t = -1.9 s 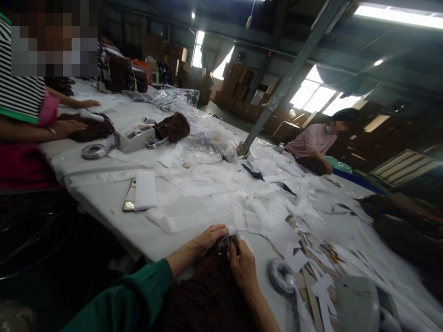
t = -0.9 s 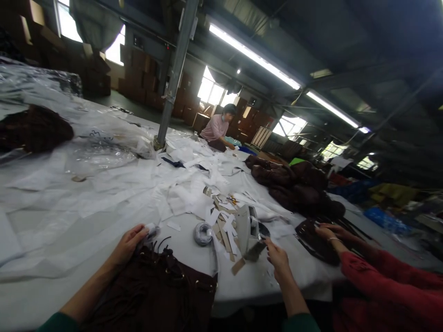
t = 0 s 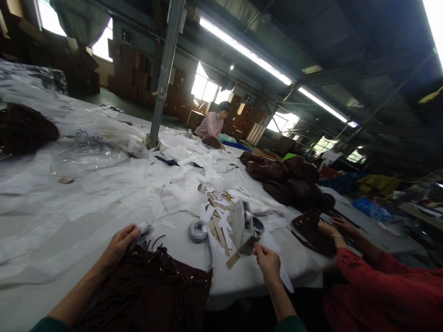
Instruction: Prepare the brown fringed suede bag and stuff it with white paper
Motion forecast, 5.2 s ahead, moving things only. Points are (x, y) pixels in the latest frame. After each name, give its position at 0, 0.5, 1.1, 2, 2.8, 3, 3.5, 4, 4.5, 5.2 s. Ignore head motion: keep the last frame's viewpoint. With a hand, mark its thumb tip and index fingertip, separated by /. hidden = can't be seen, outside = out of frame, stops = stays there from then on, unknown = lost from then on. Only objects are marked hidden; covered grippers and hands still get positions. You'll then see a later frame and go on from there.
piece of clear tape: (255, 244) (242, 249) (133, 223) (134, 223) hidden hidden hidden hidden hidden hidden
left hand: (143, 229)/(143, 227) (139, 226)/(140, 229) (138, 226)/(138, 227) (133, 228)/(137, 226) (127, 220)/(136, 222) (128, 221)/(134, 222) (132, 231)/(139, 225) (132, 221)/(138, 220) (128, 220)/(139, 217) (134, 218)/(136, 218)
right hand: (255, 243)/(252, 249) (240, 252)/(239, 255) (134, 223)/(137, 232) (131, 223)/(140, 233) (134, 223)/(144, 227) (133, 223)/(147, 220) (130, 238)/(126, 221) (128, 243)/(133, 232) (126, 239)/(137, 231) (206, 230)/(207, 232)

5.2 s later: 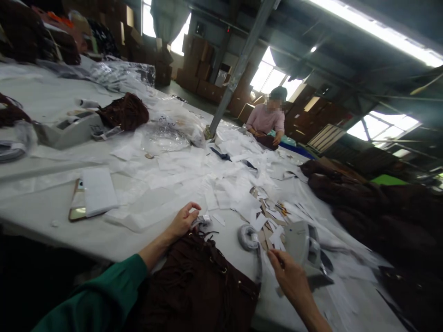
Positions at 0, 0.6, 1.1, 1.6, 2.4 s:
brown fringed suede bag: (197, 288) (218, 275) (219, 268) (223, 288) (221, 293)
coiled bag strap wrapped in white: (201, 220) (203, 214) (205, 208) stops
left hand: (201, 210)/(200, 210) (213, 202)/(211, 198) (239, 239)/(230, 233) (247, 265)/(233, 260) (243, 273)/(235, 253)
right hand: (270, 251)/(268, 252) (253, 239)/(246, 237) (253, 248)/(248, 245) (261, 250)/(256, 246) (238, 255)/(236, 272)

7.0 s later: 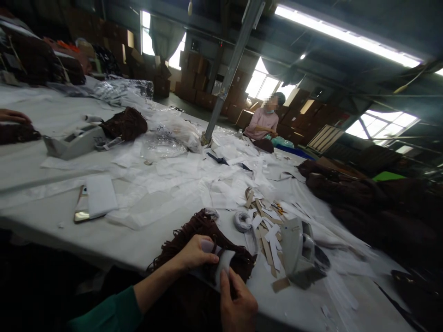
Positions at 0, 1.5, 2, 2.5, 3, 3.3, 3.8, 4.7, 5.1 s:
white wrapping paper sheet: (219, 267) (208, 254) (209, 248) (207, 254) (207, 254) (212, 259) stops
left hand: (220, 259)/(214, 252) (216, 256)/(215, 244) (213, 244)/(212, 244) (213, 251)/(211, 255) (211, 253)/(215, 242) (213, 262)/(222, 253) (215, 266)/(223, 252) (215, 251)/(211, 262) (218, 255)/(214, 262)
right hand: (222, 271)/(220, 264) (217, 242)/(212, 243) (225, 247)/(221, 255) (212, 244)/(210, 253) (213, 241)/(212, 249) (215, 244)/(218, 253) (218, 244)/(216, 250) (221, 243)/(217, 260) (230, 245)/(223, 263)

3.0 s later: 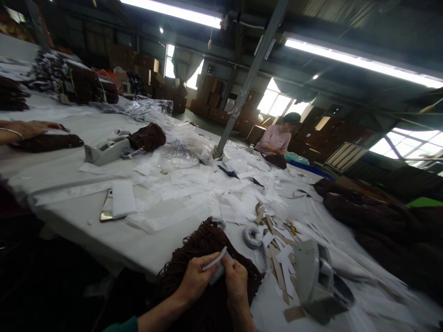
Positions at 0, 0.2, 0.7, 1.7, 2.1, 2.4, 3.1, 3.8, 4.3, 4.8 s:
brown fringed suede bag: (208, 279) (209, 281) (208, 284) (206, 285) (208, 286) (213, 284) (212, 284) (209, 290) (207, 287) (204, 285)
piece of clear tape: hidden hidden hidden hidden hidden hidden (346, 298) (264, 299) (225, 267) (221, 269)
left hand: (221, 264)/(225, 253) (222, 272)/(231, 265) (224, 278)/(232, 264) (225, 261)/(220, 273) (227, 266)/(223, 274) (226, 268)/(221, 277) (226, 268)/(220, 279) (226, 269)/(221, 275) (223, 273)/(219, 279) (216, 258)/(217, 267)
right hand: (222, 253)/(221, 261) (224, 256)/(227, 266) (227, 255)/(225, 263) (231, 255)/(226, 273) (239, 258)/(232, 276) (362, 310)/(341, 310) (353, 307)/(351, 313) (269, 304)/(264, 309) (226, 265)/(226, 285) (221, 267)/(219, 278)

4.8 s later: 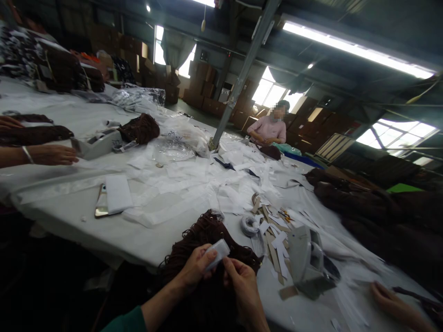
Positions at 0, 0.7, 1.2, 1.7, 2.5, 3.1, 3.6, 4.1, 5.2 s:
white wrapping paper sheet: (217, 254) (210, 249) (215, 253) (222, 258) (222, 261) (222, 261) (222, 261) (221, 260) (216, 253)
piece of clear tape: hidden hidden hidden hidden hidden (339, 279) (331, 303) (269, 295) (214, 264)
left hand: (218, 249)/(219, 257) (210, 244)/(215, 256) (215, 244)/(220, 250) (224, 260)/(222, 253) (225, 264)/(221, 269) (225, 265)/(221, 267) (224, 266)/(220, 268) (223, 263)/(219, 264) (210, 251)/(209, 258)
right hand: (223, 257)/(221, 266) (218, 249)/(227, 249) (222, 252)/(227, 252) (229, 248)/(233, 244) (357, 290)/(345, 294) (342, 277)/(339, 282) (330, 301)/(326, 313) (272, 299)/(267, 302) (216, 263)/(212, 272)

